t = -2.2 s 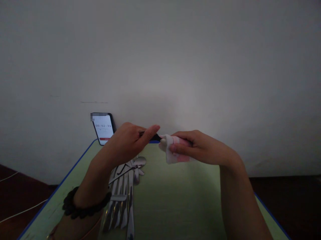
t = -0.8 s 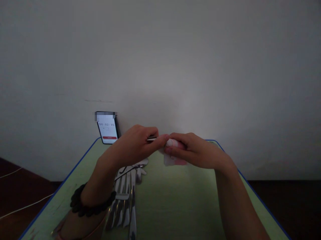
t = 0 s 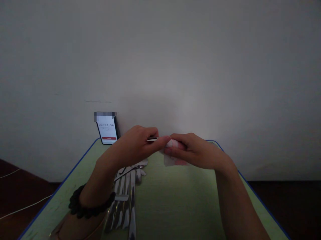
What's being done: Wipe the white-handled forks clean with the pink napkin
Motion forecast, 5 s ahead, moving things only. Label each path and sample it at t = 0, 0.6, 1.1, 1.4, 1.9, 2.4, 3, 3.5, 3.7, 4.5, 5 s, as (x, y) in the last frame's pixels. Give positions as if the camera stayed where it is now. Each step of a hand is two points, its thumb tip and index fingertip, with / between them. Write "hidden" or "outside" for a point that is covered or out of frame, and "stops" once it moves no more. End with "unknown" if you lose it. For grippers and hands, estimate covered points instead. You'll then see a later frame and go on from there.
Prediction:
metal fork: (154, 140) (155, 140) (157, 141) (156, 140) (157, 141) (158, 141) (158, 141) (158, 141) (158, 141) (156, 140) (163, 140)
left hand: (167, 138)/(153, 148) (166, 138)/(153, 148) (168, 141)/(154, 149) (168, 141)/(151, 149) (169, 141)/(154, 148) (171, 142)/(153, 149) (172, 142)/(154, 149) (170, 142)/(153, 149) (172, 143)/(153, 150) (167, 140)/(150, 149) (164, 134)/(147, 150)
right hand: (164, 149)/(167, 153) (165, 149)/(169, 154) (167, 151)/(173, 153) (166, 152)/(172, 154) (165, 149)/(169, 153) (165, 149)/(171, 154) (165, 150)/(170, 154) (165, 150)/(170, 154) (165, 152)/(171, 154) (168, 161)/(168, 152) (170, 155)/(173, 153)

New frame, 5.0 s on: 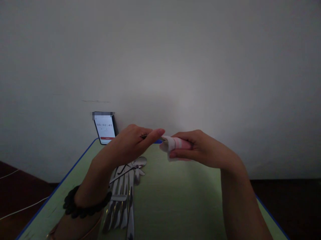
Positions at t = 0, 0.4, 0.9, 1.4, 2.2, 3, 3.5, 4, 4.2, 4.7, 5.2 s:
metal fork: (162, 139) (150, 137) (162, 139) (164, 136) (161, 131) (163, 127) (162, 127) (163, 127) (163, 127) (162, 128) (160, 128)
pink and white napkin: (177, 147) (172, 146) (178, 145) (182, 143) (178, 143) (174, 143) stops
left hand: (163, 132)/(146, 148) (167, 134)/(149, 151) (165, 133)/(147, 150) (159, 132)/(150, 147) (161, 128)/(158, 140) (168, 130)/(162, 143) stops
right hand: (170, 154)/(173, 152) (162, 153)/(164, 150) (169, 152)/(171, 151) (175, 147)/(179, 149) (169, 144)/(180, 149) (165, 145)/(173, 149) stops

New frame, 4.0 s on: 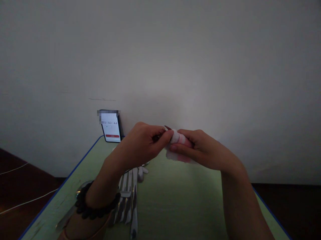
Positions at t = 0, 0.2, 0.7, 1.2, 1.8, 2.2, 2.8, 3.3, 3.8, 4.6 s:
metal fork: (168, 129) (168, 129) (167, 129) (165, 129) (166, 130) (166, 131) (166, 137) (164, 139) (166, 139) (165, 145)
pink and white napkin: (179, 145) (179, 145) (179, 145) (179, 145) (179, 147) (179, 148) (183, 151) (179, 154) (181, 154) (177, 154)
left hand: (172, 133)/(166, 145) (171, 134)/(166, 145) (171, 133)/(167, 144) (170, 133)/(167, 145) (170, 134)/(164, 145) (170, 134)/(165, 146) (164, 134)/(160, 144) (166, 141)/(162, 146) (164, 139)/(158, 147) (168, 138)/(154, 157)
right hand: (170, 146)/(177, 150) (169, 146)/(176, 151) (170, 147)/(176, 150) (169, 147)/(176, 150) (170, 150)/(177, 153) (170, 151)/(178, 153) (175, 155)/(179, 155) (167, 156)/(177, 159) (171, 156)/(179, 160) (167, 158)/(173, 158)

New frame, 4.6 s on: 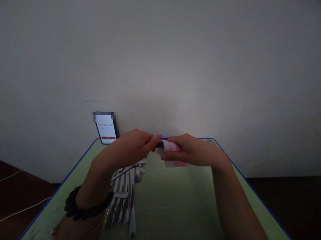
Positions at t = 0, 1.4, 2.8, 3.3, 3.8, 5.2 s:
metal fork: (160, 144) (156, 142) (149, 137) (152, 137) (150, 136) (156, 140)
pink and white napkin: (172, 152) (174, 150) (179, 150) (177, 152) stops
left hand: (162, 137)/(150, 156) (167, 144)/(156, 151) (161, 134)/(147, 145) (164, 137)/(150, 145) (163, 133)/(151, 143) (167, 141)/(152, 147)
right hand: (162, 156)/(169, 156) (163, 151)/(166, 154) (178, 138)/(169, 141) (170, 143)/(168, 147) (174, 144)/(166, 143) (168, 147)/(174, 154)

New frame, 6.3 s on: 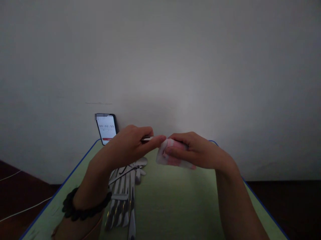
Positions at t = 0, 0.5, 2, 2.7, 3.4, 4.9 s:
metal fork: (150, 139) (162, 141) (167, 145) (168, 139) (155, 137) (157, 138)
pink and white napkin: (174, 152) (181, 153) (185, 153) (187, 150) (179, 149) (180, 152)
left hand: (163, 138)/(146, 147) (158, 133)/(143, 144) (165, 134)/(157, 152) (167, 132)/(156, 142) (168, 134)/(157, 142) (171, 137)/(159, 145)
right hand: (166, 150)/(172, 154) (174, 150)/(175, 153) (174, 155)/(177, 155) (180, 149)/(177, 148) (174, 146)/(171, 143) (173, 156)/(178, 156)

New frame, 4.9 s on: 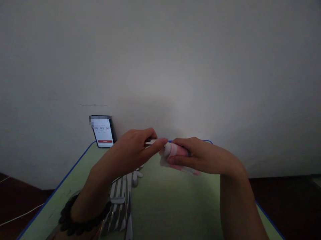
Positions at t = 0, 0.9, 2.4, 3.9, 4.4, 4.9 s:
left hand: (166, 141)/(155, 148) (166, 144)/(159, 136) (160, 142)/(153, 138) (161, 143)/(164, 140) stops

